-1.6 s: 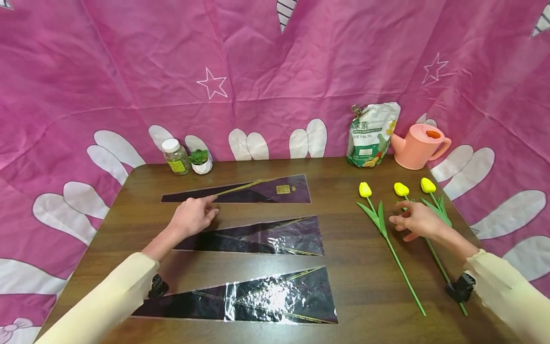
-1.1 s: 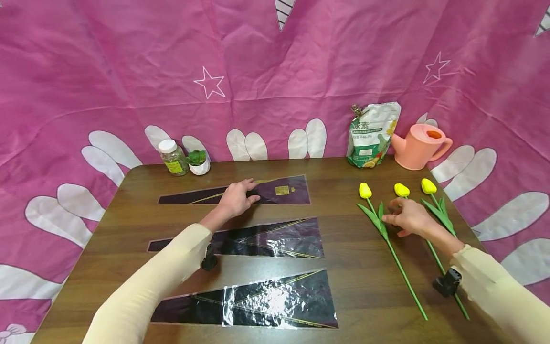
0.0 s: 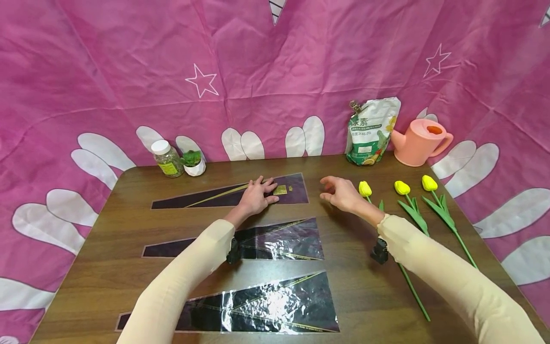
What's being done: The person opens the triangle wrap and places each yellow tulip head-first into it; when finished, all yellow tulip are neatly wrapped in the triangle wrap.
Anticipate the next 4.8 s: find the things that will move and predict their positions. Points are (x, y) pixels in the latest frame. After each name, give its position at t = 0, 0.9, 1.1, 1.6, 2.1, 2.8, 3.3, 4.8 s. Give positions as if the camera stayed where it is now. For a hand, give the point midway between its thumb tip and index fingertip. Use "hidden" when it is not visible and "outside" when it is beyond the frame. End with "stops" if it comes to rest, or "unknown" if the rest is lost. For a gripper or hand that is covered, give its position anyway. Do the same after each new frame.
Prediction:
right hand: (319, 189) (308, 180) (307, 181) (305, 184) (304, 185) (304, 184) (307, 186) (383, 221)

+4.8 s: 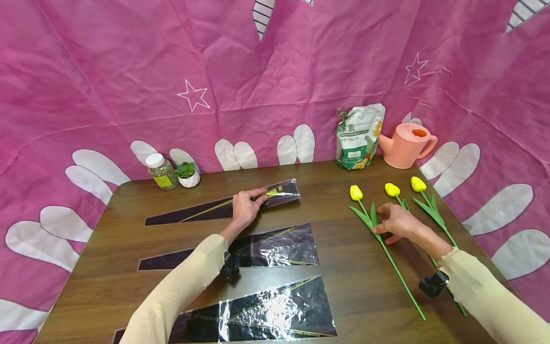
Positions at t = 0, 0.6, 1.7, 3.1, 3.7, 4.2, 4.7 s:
yellow tulip: (381, 240) (380, 240) (378, 191) (370, 164) (354, 163) (336, 173) (327, 183)
right hand: (375, 222) (371, 224) (380, 176) (381, 150) (366, 152) (345, 166) (339, 176)

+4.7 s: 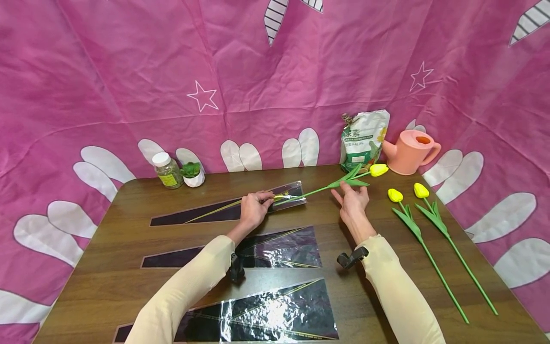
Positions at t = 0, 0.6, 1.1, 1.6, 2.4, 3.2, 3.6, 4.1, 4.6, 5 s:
yellow tulip: (331, 186) (323, 190) (311, 195) (305, 197) (295, 199) (290, 199) stops
right hand: (344, 179) (343, 181) (335, 186) (327, 189) (317, 195) (317, 198) (317, 200) (327, 200) (340, 192) (335, 192)

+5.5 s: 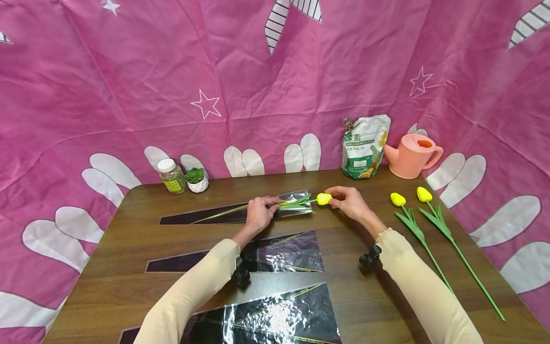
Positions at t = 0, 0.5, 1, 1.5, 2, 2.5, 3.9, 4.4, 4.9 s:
black triangular flower wrap with gold label: (242, 211) (243, 212) (243, 212) (243, 212) (244, 211) (244, 208) (252, 205) stops
yellow tulip: (284, 205) (283, 206) (280, 207) (279, 207) (278, 205) (272, 206) stops
left hand: (278, 203) (279, 204) (279, 203) (280, 203) (280, 202) (279, 199) (299, 245) (294, 248) (293, 246)
right hand: (326, 199) (315, 201) (309, 202) (307, 202) (305, 197) (309, 193) (338, 237) (334, 239) (331, 237)

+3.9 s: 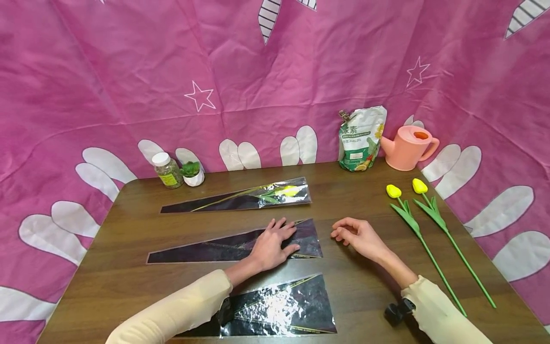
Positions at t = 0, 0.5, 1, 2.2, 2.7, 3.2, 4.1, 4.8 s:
right hand: (333, 230) (330, 232) (327, 230) (313, 225) (313, 227) (313, 228) (310, 227) (308, 231)

